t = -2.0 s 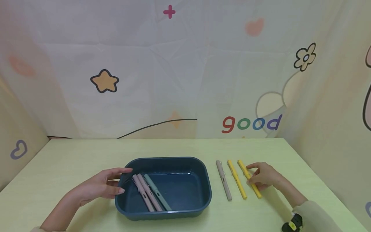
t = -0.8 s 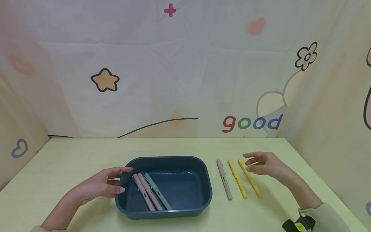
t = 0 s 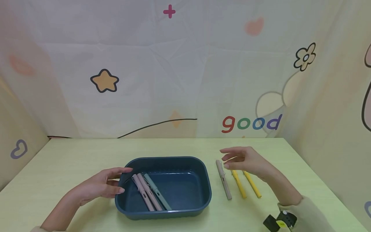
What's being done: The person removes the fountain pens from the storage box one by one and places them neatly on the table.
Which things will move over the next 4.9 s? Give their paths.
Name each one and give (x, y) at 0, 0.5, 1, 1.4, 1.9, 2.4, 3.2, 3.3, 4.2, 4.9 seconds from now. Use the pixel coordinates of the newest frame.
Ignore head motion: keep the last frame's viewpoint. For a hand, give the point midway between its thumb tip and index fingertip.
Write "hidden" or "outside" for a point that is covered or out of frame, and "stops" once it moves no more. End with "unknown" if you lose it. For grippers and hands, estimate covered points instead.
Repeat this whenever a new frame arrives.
teal fountain pen: (158, 191) (158, 191) (158, 191) (158, 191) (158, 191) (158, 191) (159, 191) (160, 191) (171, 183) (196, 166)
right hand: (222, 156) (204, 154) (186, 160) (173, 168) (163, 175) (160, 184) (162, 187) (163, 187) (173, 177) (196, 160)

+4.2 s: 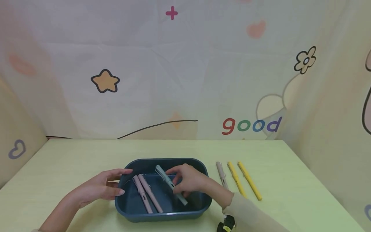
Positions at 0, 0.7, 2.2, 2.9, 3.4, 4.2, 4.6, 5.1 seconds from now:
teal fountain pen: (172, 185) (197, 167) (256, 166) (261, 173) (263, 177) stops
right hand: (173, 179) (196, 161) (251, 160) (257, 166) (258, 170) (256, 172) stops

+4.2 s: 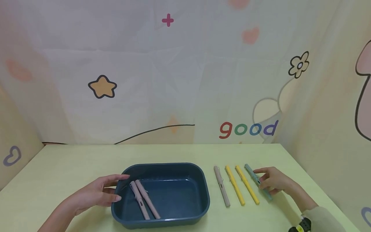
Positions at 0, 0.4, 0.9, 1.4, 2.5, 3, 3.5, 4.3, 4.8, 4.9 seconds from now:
right hand: (254, 176) (255, 176) (255, 177) (258, 174) (218, 155) (193, 162) (172, 172) (153, 188) (153, 192) (154, 192)

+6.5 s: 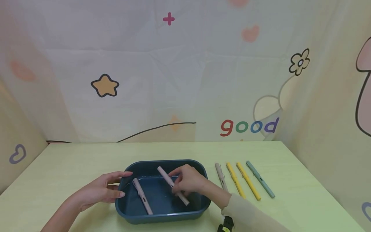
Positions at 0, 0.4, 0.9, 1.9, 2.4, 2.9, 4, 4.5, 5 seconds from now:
pale pink fountain pen: (173, 186) (181, 176) (201, 167) (244, 160) (257, 165) (268, 171) (272, 176) stops
right hand: (173, 179) (181, 169) (201, 160) (239, 154) (252, 158) (261, 164) (268, 171) stops

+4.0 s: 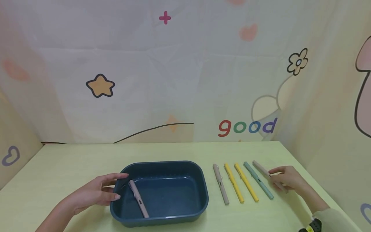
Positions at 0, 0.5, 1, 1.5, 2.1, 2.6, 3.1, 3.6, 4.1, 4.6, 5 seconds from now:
right hand: (266, 172) (266, 174) (266, 173) (267, 171) (263, 172) (264, 172) (263, 163) (238, 153) (213, 153) (187, 161) (168, 170)

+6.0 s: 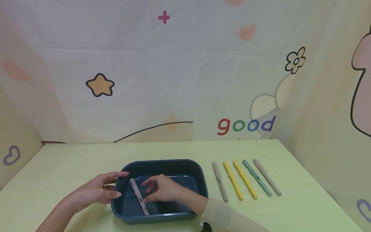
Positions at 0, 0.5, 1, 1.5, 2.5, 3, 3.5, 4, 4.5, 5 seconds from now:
pale pink fountain pen: (139, 197) (139, 196) (140, 196) (148, 196) (175, 179) (207, 164) (236, 162) (257, 164) (271, 164) (277, 169)
right hand: (149, 188) (144, 191) (145, 197) (152, 194) (176, 173) (205, 160) (232, 157) (253, 160) (266, 161) (272, 166)

